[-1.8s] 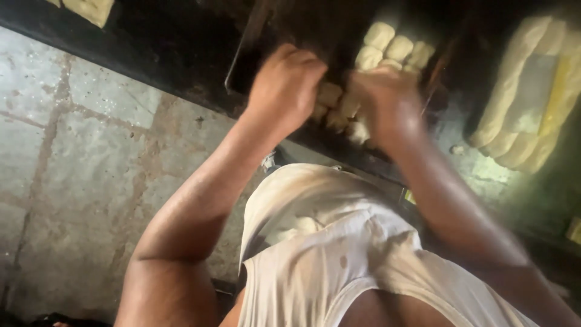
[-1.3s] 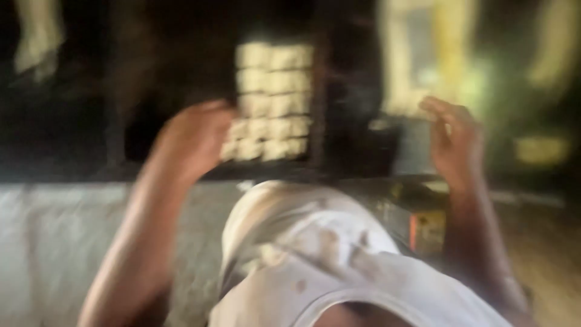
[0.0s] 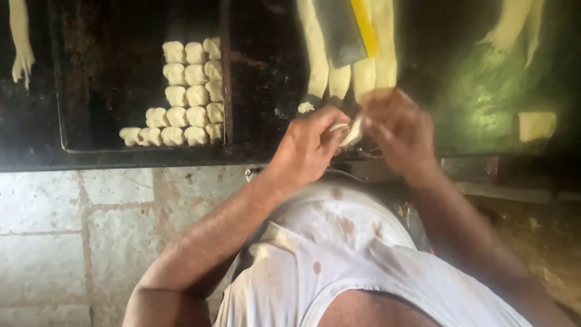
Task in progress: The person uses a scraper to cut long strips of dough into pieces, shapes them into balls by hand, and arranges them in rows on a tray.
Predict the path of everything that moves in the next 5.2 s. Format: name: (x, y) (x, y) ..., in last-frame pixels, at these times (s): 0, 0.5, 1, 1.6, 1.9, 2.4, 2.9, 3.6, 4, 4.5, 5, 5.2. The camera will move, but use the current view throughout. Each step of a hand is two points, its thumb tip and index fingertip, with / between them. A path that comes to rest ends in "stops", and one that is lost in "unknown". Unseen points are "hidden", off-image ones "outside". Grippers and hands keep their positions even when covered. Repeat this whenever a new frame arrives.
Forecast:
small dough piece: (350, 132) (328, 149) (302, 121) (295, 125) (282, 118) (269, 118) (235, 135) (179, 105) (175, 107) (138, 105) stops
small dough piece: (536, 125) (536, 125) (536, 125) (536, 125) (536, 125) (536, 125) (536, 125) (536, 125) (536, 125) (536, 125) (457, 141) (372, 139)
left hand: (341, 128)/(341, 118) (316, 140)/(304, 146) (302, 131)/(287, 127) (311, 121)/(317, 109) (294, 111)/(298, 97) (285, 109)/(286, 94) (260, 130)/(251, 94) (209, 100)/(217, 87) (198, 100)/(201, 91) (161, 81)/(165, 65) (326, 133)/(328, 101) (367, 152)/(369, 124)
right hand: (358, 125)/(358, 115) (370, 143)/(376, 131) (332, 112)/(329, 100) (330, 140)/(324, 132) (329, 148)/(320, 142) (316, 133)/(318, 115) (285, 120)/(274, 108) (292, 85)/(283, 75) (380, 110)/(374, 105) (479, 136)/(477, 120) (463, 148)/(466, 131) (387, 136)/(390, 125)

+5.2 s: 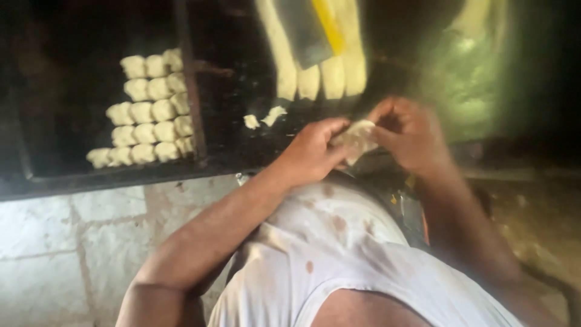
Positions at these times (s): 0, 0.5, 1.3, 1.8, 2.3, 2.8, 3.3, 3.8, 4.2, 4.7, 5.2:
small dough piece: (358, 138) (289, 145) (240, 134) (234, 135) (212, 131) (221, 130) (238, 148) (271, 103) (110, 151) (161, 98) (165, 106)
left hand: (354, 151)/(355, 123) (300, 135)/(298, 125) (266, 135)/(254, 139) (284, 129)/(294, 108) (254, 113)/(260, 93) (265, 110)/(272, 95) (268, 121)/(251, 90) (182, 126)/(175, 106) (157, 122)/(151, 105) (210, 62)/(206, 52) (199, 77)/(197, 74)
right hand: (374, 134)/(375, 123) (321, 126)/(314, 113) (300, 118)/(292, 103) (295, 141)/(294, 136) (325, 139)/(315, 111) (298, 133)/(292, 130) (307, 122)/(297, 109) (311, 92)/(309, 65) (238, 98)/(226, 57) (296, 86)/(291, 77) (370, 105)/(364, 100)

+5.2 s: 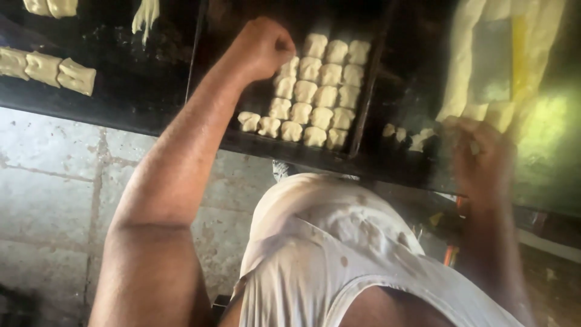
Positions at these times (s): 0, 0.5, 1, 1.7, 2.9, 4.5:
metal scraper with yellow handle: (498, 60) (498, 60) (451, 54) (381, 28) stops
long dough strip: (539, 64) (539, 64) (539, 64) (465, 124) (532, 153) (541, 157)
small dough piece: (288, 66) (317, 41) stops
left hand: (292, 53)/(291, 50) (277, 41)/(271, 52) (315, 98)/(309, 80) (418, 130)/(431, 97) (491, 152)/(476, 141) (447, 151)/(454, 144)
right hand: (455, 127)/(450, 121) (484, 95)/(485, 85) (436, 48)/(478, 4) (465, 154)/(469, 132) (523, 165)/(536, 147) (451, 177)/(469, 151)

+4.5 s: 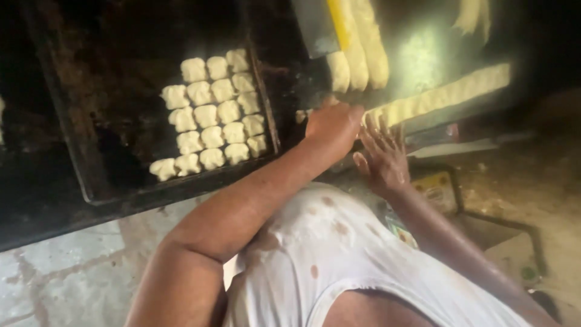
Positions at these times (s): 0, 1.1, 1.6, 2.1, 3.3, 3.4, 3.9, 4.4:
metal scraper with yellow handle: (321, 23) hidden (379, 120) (421, 102) (552, 57) (571, 27) outside outside
long dough strip: (431, 100) (407, 100) (407, 100) hidden hidden hidden hidden hidden
small dough piece: hidden hidden hidden (326, 133) (326, 133) (326, 133) (352, 129) (270, 121)
ragged dough scrap: (320, 102) (320, 102) (320, 102) (320, 102) (320, 102) (320, 102) (320, 102) (280, 99)
left hand: (351, 126)/(356, 116) (313, 147)/(310, 128) (320, 148)/(315, 131) (314, 144)/(310, 133) (335, 126)/(329, 117) (337, 127)/(331, 116) (357, 125)/(351, 113) (276, 133)/(274, 127)

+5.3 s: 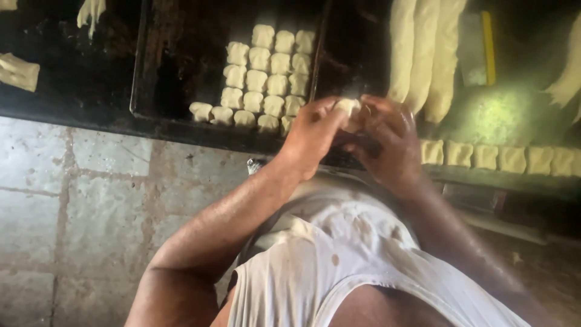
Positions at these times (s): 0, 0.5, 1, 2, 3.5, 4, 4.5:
small dough piece: (349, 113) (374, 122) (363, 119) (351, 125) (265, 34) (209, 25) (209, 25)
small dough piece: (385, 130) (385, 130) (385, 130) (385, 130) (385, 130) (406, 122) (306, 81)
left hand: (346, 113)/(353, 109) (370, 136)/(355, 132) (364, 117)/(371, 112) (240, 100)/(234, 76) (265, 28)/(269, 25) (331, 95)/(331, 86) (300, 99)/(299, 91)
right hand: (354, 138)/(356, 115) (379, 128)/(377, 110) (364, 144)/(376, 127) (358, 123)/(365, 130) (447, 133)/(432, 139) (405, 141)/(410, 129) (344, 118)/(346, 97)

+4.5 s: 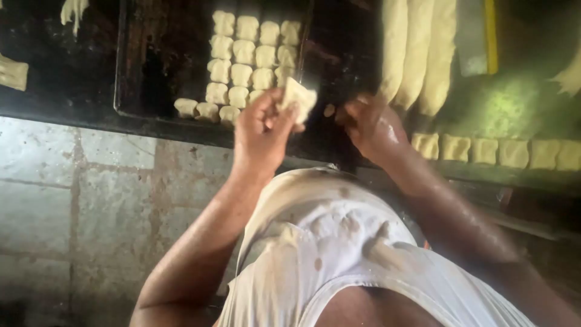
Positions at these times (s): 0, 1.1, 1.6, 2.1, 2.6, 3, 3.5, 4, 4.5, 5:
small dough piece: (297, 100) (355, 134) (390, 129) (358, 131) (332, 129) (299, 119) (179, 112) (204, 100) (183, 83) (183, 83)
small dough piece: hidden hidden (402, 154) (402, 154) (402, 154) (402, 154) (402, 154) (402, 154) (418, 150) (356, 115)
left hand: (296, 110)/(294, 100) (354, 121)/(358, 111) (382, 145)/(380, 111) (353, 130)/(354, 129) (245, 96)/(236, 67) (173, 106)/(162, 90) (192, 105)/(192, 97) (207, 92)/(210, 90) (297, 102)/(295, 93) (344, 116)/(348, 118)
right hand: (344, 125)/(346, 103) (366, 138)/(368, 135) (389, 121)/(392, 114) (361, 130)/(370, 121) (353, 121)/(355, 115) (332, 116)/(330, 104) (261, 73)/(253, 68) (427, 115)/(425, 114) (414, 156)/(422, 149) (533, 95)/(548, 86)

